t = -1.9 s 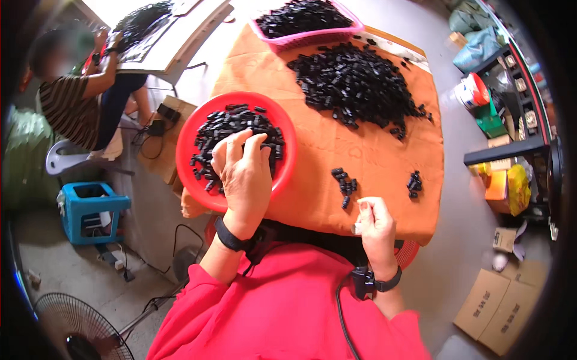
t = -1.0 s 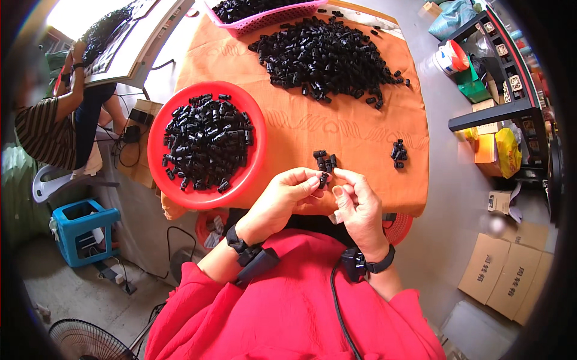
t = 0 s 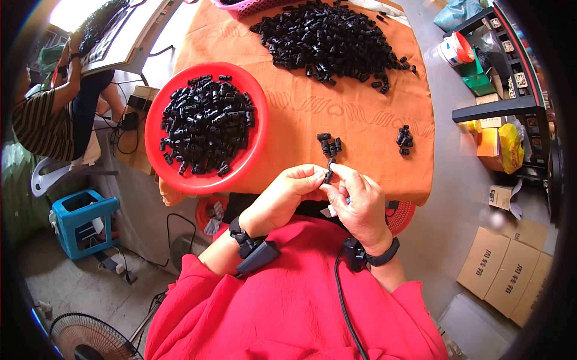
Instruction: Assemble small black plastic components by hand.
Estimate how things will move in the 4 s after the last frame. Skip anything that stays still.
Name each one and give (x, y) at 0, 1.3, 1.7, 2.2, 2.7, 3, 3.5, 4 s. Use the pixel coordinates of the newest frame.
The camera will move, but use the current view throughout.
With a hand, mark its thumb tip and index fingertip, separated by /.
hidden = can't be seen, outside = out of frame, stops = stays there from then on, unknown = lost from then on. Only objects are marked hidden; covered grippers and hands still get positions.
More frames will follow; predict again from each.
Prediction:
small metal blade tool: (333, 210) (332, 198) (328, 194) (326, 193) (340, 187) (327, 194) stops
left hand: (322, 174)/(331, 180) (322, 175)/(331, 187) (321, 177)/(328, 187) (320, 177)/(326, 187) (318, 177)/(323, 186) stops
right hand: (326, 190)/(335, 169) (341, 172)/(340, 161) (340, 171)/(339, 160) (338, 172)/(338, 164) (349, 169)/(346, 161) (338, 172)/(337, 166) stops

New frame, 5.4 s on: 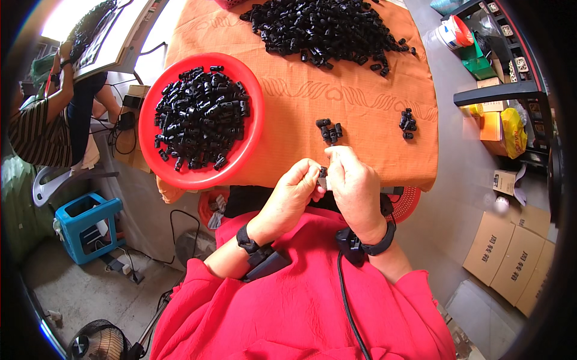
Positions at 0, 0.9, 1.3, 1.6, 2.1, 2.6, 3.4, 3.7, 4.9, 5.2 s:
small metal blade tool: (324, 183) (336, 207) (329, 213) (327, 211) (329, 188) (327, 190) (333, 181) (334, 189) (324, 191) (322, 189)
right hand: (333, 161)/(332, 155) (330, 184)/(335, 175) (318, 194)/(324, 169) (320, 188)/(324, 164) (338, 165)/(338, 152) (336, 166)/(335, 155) (341, 160)/(340, 151) (345, 162)/(341, 155) (333, 167)/(332, 160) (333, 168)/(332, 160)

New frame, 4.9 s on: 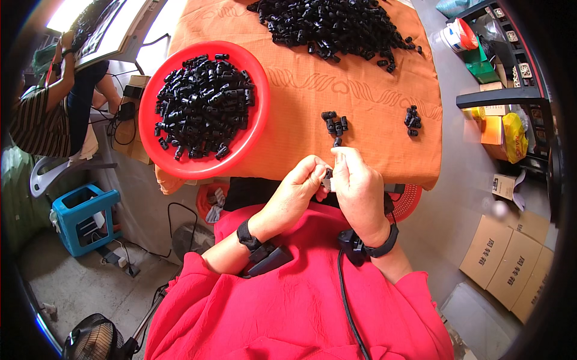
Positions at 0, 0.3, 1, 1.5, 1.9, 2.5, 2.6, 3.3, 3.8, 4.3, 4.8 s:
small metal blade tool: (328, 184) (326, 182) (340, 186) (339, 195) (351, 185) (380, 171) (381, 169) (351, 176) (348, 188) (346, 191) (348, 185)
left hand: (322, 167)/(329, 175) (321, 167)/(326, 175) (322, 165)/(329, 175) (324, 166)/(330, 175) (318, 161)/(326, 171) (343, 153)/(329, 138) (339, 152)/(326, 137) (330, 139)/(339, 151) (329, 143)/(333, 152) (327, 143)/(336, 152) (325, 141)/(337, 152)
right hand: (339, 161)/(337, 154) (338, 162)/(337, 154) (346, 157)/(340, 153) (334, 165)/(334, 169) (353, 154)/(351, 161) (385, 142)/(380, 150) (386, 141)/(382, 148) (346, 146)/(344, 137) (339, 158)/(342, 144) (335, 167)/(340, 139) (343, 154)/(340, 136)

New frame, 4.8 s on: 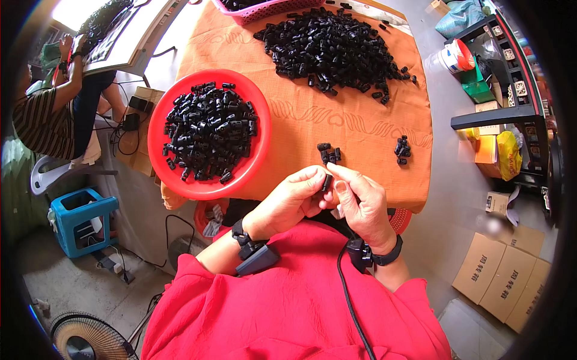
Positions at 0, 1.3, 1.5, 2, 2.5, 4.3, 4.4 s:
small metal blade tool: (338, 212) (330, 195) (329, 197) (328, 197) (328, 197) (337, 206) (336, 207)
left hand: (319, 173)/(330, 182) (321, 177)/(328, 188) (321, 178)/(327, 189) (321, 179)/(326, 190) (321, 180)/(324, 191) stops
right hand: (335, 185)/(333, 168) (340, 171)/(340, 171) (339, 173)/(339, 172) (339, 175)/(337, 176) (341, 175)/(339, 174) (339, 179)/(338, 179) (336, 181)/(335, 181)

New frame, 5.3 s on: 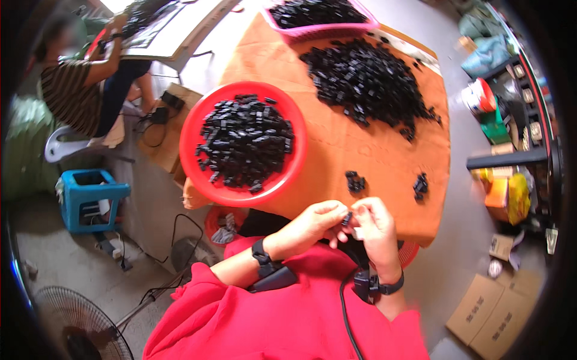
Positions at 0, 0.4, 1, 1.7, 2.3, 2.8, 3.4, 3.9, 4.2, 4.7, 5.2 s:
small metal blade tool: (357, 233) (360, 224) (364, 228) (351, 232) (348, 239) (342, 244) (346, 239) (346, 238) (347, 240) stops
small black plastic connector: (352, 175) (352, 175) (351, 188) (350, 203) (350, 207) (341, 210) (343, 212) stops
left hand: (344, 208)/(348, 219) (278, 146)/(275, 144) (345, 182)/(358, 162) (344, 200)/(346, 193) (337, 199)/(349, 196) (335, 196)/(344, 205) (340, 203)/(345, 211) (341, 203)/(345, 216) (340, 205)/(343, 219) (340, 209)/(343, 219) (337, 207)/(342, 213)
right hand: (359, 208)/(355, 212) (364, 199)/(361, 203) (369, 205)/(367, 206) (354, 208)/(355, 203) (350, 216)/(358, 210) (339, 224)/(347, 203) (348, 214)/(348, 209) (351, 210)/(348, 213) (353, 210)/(348, 214) (349, 212)/(348, 215) (346, 219)/(349, 210)

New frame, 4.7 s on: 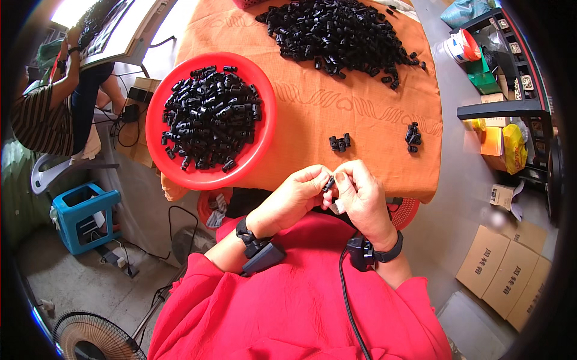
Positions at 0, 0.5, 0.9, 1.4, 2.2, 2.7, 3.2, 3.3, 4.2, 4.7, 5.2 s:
small metal blade tool: (338, 207) (340, 212) (338, 212) (335, 220) (342, 215) (335, 224) (333, 219) (333, 219) (331, 191) stops
left hand: (326, 173)/(332, 184) (322, 172)/(330, 177) (317, 171)/(331, 169) (323, 171)/(329, 180) (322, 169)/(332, 177) (322, 171)/(329, 178) (323, 171)/(334, 182) (323, 170)/(335, 182) (324, 173)/(333, 181) stops
right hand: (337, 176)/(336, 180) (334, 184)/(337, 173) (339, 182)/(340, 175) (325, 196)/(331, 172) (337, 189)/(339, 179) (329, 197)/(331, 168) (324, 198)/(331, 173) (323, 199)/(330, 173) (344, 169)/(348, 151) stops

